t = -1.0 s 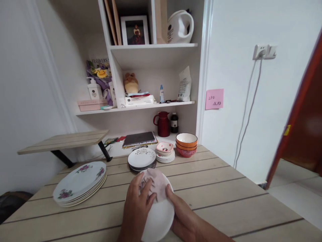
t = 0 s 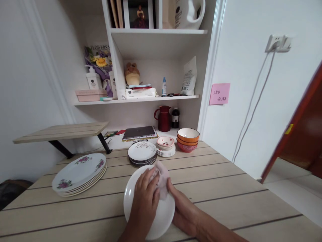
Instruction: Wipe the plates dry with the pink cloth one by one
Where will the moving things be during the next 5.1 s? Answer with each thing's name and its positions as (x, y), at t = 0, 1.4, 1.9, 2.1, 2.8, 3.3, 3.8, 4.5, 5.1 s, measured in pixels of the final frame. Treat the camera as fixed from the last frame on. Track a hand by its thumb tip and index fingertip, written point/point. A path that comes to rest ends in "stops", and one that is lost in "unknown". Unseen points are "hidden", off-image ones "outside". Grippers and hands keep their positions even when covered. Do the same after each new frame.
pink cloth: (160, 179) (152, 176) (159, 196) (163, 181) (165, 190) (174, 198) (150, 186) (147, 184) (166, 180)
plain white plate: (149, 202) (154, 199) (156, 192) (152, 198) (156, 188) (160, 186) (154, 202) (157, 194) (156, 192)
left hand: (155, 190)/(160, 176) (147, 181)/(153, 175) (153, 204)/(161, 189) (152, 186)/(163, 174) (153, 200)/(163, 181) (161, 206)/(173, 193) (141, 197)/(151, 180) (142, 192)/(145, 179) (159, 182)/(165, 168)
right hand: (168, 179)/(150, 183) (173, 175)/(152, 179) (175, 174)/(155, 179) (171, 175)/(152, 180) (176, 171)/(156, 176) (178, 169)/(158, 175) (171, 176)/(151, 183) (175, 172)/(156, 177) (175, 172)/(156, 174)

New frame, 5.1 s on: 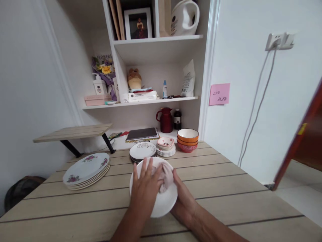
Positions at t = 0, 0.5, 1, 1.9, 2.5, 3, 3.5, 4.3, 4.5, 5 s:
pink cloth: (164, 177) (151, 184) (154, 186) (148, 189) (151, 169) (161, 196) (148, 182) (143, 166) (139, 176) (158, 192)
plain white plate: (153, 187) (155, 190) (157, 186) (155, 186) (155, 194) (150, 195) (154, 187) (153, 191) (153, 192) (151, 189)
left hand: (156, 179)/(162, 166) (145, 191)/(150, 175) (152, 204)/(157, 182) (145, 196)/(148, 188) (145, 176)/(150, 168) (155, 201)/(163, 188) (142, 187)/(145, 178) (146, 172)/(147, 162) (143, 183)/(144, 173) (153, 199)/(166, 180)
right hand: (172, 169)/(154, 171) (172, 169)/(153, 173) (175, 167)/(155, 172) (174, 169)/(156, 173) (170, 171)/(152, 175) (169, 172)/(150, 179) (171, 171)/(154, 174) (170, 172)/(153, 174) (170, 171)/(152, 175) (170, 172)/(152, 176)

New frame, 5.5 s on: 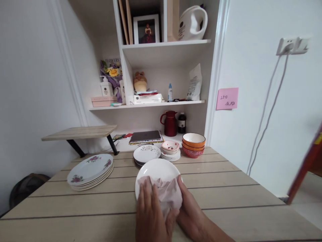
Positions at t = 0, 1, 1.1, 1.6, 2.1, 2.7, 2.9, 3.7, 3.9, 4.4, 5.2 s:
pink cloth: (164, 194) (172, 188) (167, 192) (152, 174) (164, 193) (163, 179) (171, 189) (167, 172) (174, 189) (142, 189) (149, 182)
plain white plate: (159, 188) (164, 186) (164, 186) (153, 201) (163, 188) (156, 203) (165, 187) (158, 196) (159, 195) (158, 199) (157, 200)
left hand: (166, 209)/(157, 186) (168, 204)/(178, 190) (160, 209)/(173, 199) (153, 191)/(164, 176) (165, 215)/(174, 205) (165, 198)/(174, 183) (172, 211)/(182, 199) (171, 192)/(176, 173) (174, 206)/(183, 197) (141, 206)/(153, 193) (156, 197)/(158, 183)
right hand: (177, 177)/(158, 180) (183, 174)/(163, 177) (183, 173)/(163, 177) (173, 179)/(153, 184) (184, 171)/(163, 177) (174, 177)/(155, 184) (182, 172)/(163, 178) (178, 174)/(159, 179) (179, 175)/(160, 185) (176, 177)/(158, 183) (176, 177)/(157, 183)

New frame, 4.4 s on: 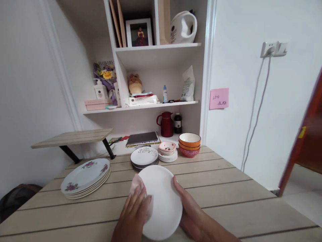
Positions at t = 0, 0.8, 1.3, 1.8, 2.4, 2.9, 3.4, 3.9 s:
pink cloth: (141, 192) (147, 185) (170, 190) (140, 190) (155, 189) (138, 189) (132, 190) (133, 190)
plain white plate: (157, 202) (156, 202) (158, 199) (156, 206) (166, 193) (189, 174) (198, 173) (199, 176)
left hand: (140, 210)/(152, 196) (155, 200)/(156, 185) (174, 211)/(180, 204) (142, 206)/(150, 191) (157, 197)/(164, 193) (135, 187)/(139, 182) (128, 185)/(131, 181) (128, 184)/(131, 181)
right hand: (174, 178)/(156, 185) (174, 178)/(156, 185) (175, 177)/(158, 187) (172, 180)/(154, 188) (179, 172)/(164, 180) (198, 165)/(196, 167) (209, 169)/(210, 167) (210, 173)/(215, 168)

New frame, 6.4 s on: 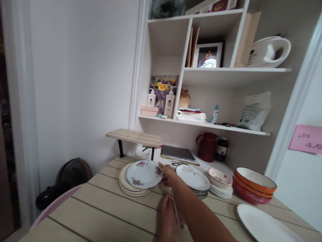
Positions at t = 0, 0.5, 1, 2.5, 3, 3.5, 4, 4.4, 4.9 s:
pink cloth: (175, 206) (173, 207) (180, 208) (189, 205) (212, 224) (210, 217) (213, 201) (198, 215) (217, 217)
white plate with pink flowers: (145, 174) (157, 173) (173, 171) outside (242, 240) (244, 241) outside outside outside
left hand: (174, 193)/(175, 194) (174, 193)/(175, 193) (175, 193)/(176, 194) (188, 208)/(191, 194) (207, 221)/(207, 199) outside/(227, 225) (222, 223)/(233, 206) (199, 232)/(211, 213) (217, 236)/(226, 231)

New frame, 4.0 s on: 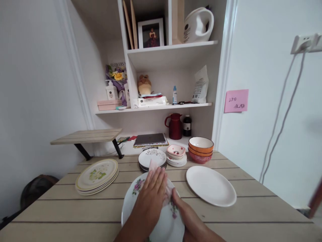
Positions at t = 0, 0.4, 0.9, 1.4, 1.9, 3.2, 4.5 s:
pink cloth: (156, 177) (145, 193) (155, 191) (169, 181) (153, 200) (146, 188) (162, 188)
white plate with pink flowers: (153, 211) (159, 205) (156, 213) (154, 214) (163, 202) (165, 202) (155, 213)
left hand: (162, 193)/(169, 176) (146, 207)/(154, 188) (153, 205)/(161, 198) (165, 197)/(170, 182) (155, 217)/(161, 204) (151, 196)/(153, 183) (163, 199)/(171, 180)
right hand: (171, 189)/(156, 193) (176, 185)/(159, 188) (174, 188)/(156, 192) (175, 186)/(156, 194) (182, 181)/(164, 183) (182, 184)/(166, 184) (175, 189)/(158, 190)

